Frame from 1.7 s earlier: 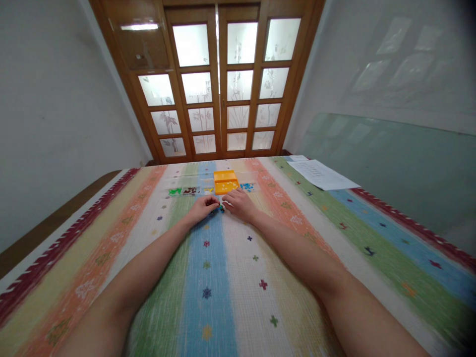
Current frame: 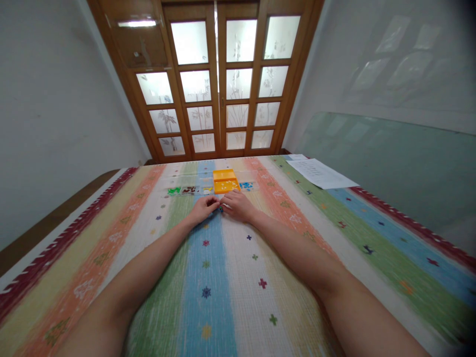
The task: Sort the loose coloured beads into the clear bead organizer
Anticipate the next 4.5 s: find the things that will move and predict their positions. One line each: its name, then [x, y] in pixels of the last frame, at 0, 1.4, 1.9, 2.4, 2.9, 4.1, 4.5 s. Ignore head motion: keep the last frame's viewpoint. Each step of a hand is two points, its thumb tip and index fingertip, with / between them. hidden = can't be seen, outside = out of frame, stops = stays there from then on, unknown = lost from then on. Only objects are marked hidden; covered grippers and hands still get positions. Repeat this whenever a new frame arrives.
small blue bead: [222, 201] [225, 200] [244, 183] hidden hidden hidden hidden
left hand: [221, 204]/[220, 206] [220, 204]/[220, 206] [217, 203]/[218, 205] [213, 204]/[214, 206] [208, 207]/[213, 207] stops
right hand: [222, 206]/[222, 206] [224, 201]/[225, 201] [244, 184]/[245, 184] [250, 183]/[251, 182] [240, 190]/[238, 189] [232, 198]/[230, 198] [232, 198]/[230, 198]

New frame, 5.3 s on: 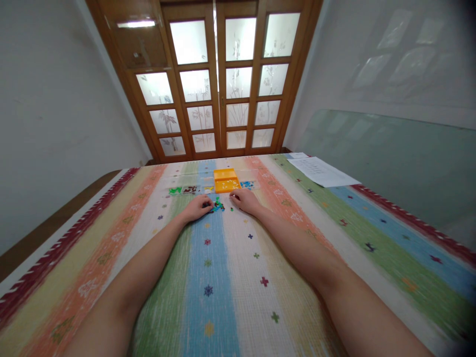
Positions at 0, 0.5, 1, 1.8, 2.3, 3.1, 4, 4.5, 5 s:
left hand: [212, 208]/[213, 209] [212, 208]/[214, 209] [212, 208]/[213, 209] [210, 198]/[209, 198] [218, 198]/[215, 197] [215, 197]/[214, 197] [202, 204]/[206, 202] [205, 207]/[208, 206] [216, 204]/[216, 204]
right hand: [232, 197]/[231, 198] [232, 196]/[231, 199] [232, 197]/[231, 200] [231, 196]/[231, 199] [226, 198]/[224, 197] stops

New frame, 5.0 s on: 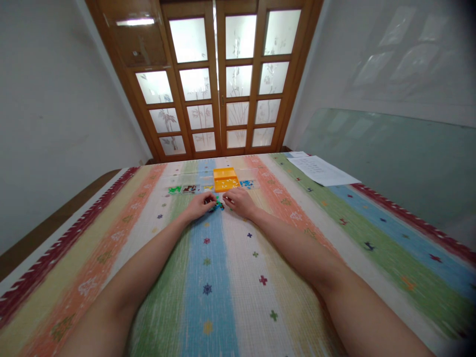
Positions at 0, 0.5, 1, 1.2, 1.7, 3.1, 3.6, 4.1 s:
small blue bead: hidden [222, 201] [222, 200] [224, 200] [246, 181] hidden hidden hidden
left hand: [216, 203]/[216, 203] [222, 203]/[220, 202] [221, 202]/[218, 202] [220, 201]/[218, 203] [217, 201]/[216, 203] [194, 195]/[195, 191] stops
right hand: [224, 199]/[225, 201] [222, 202]/[223, 203] [222, 204]/[222, 205] [223, 201]/[225, 201] [248, 180]/[247, 183] [247, 184]/[246, 185] stops

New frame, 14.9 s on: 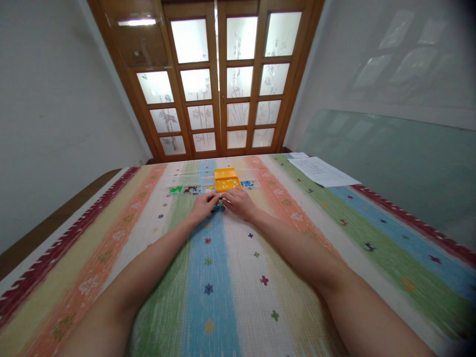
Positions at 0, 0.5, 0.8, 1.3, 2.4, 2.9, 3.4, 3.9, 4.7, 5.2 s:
small brown bead: hidden [222, 197] [215, 194] [188, 185] hidden hidden hidden hidden hidden hidden
left hand: [220, 196]/[221, 201] [221, 199]/[222, 199] [215, 195]/[216, 196] [188, 190]/[189, 185] [200, 195]/[199, 191] [202, 195]/[201, 194] [209, 187]/[212, 190] [222, 197]/[220, 195] [215, 198]/[216, 199] [213, 198]/[215, 199]
right hand: [222, 201]/[222, 200] [222, 200]/[224, 200] [222, 200]/[224, 201] [222, 201]/[224, 203] [222, 201]/[225, 203] [222, 201]/[224, 204] [222, 200]/[222, 199] [222, 199]/[223, 198] [252, 180]/[252, 182] [257, 183]/[253, 182]

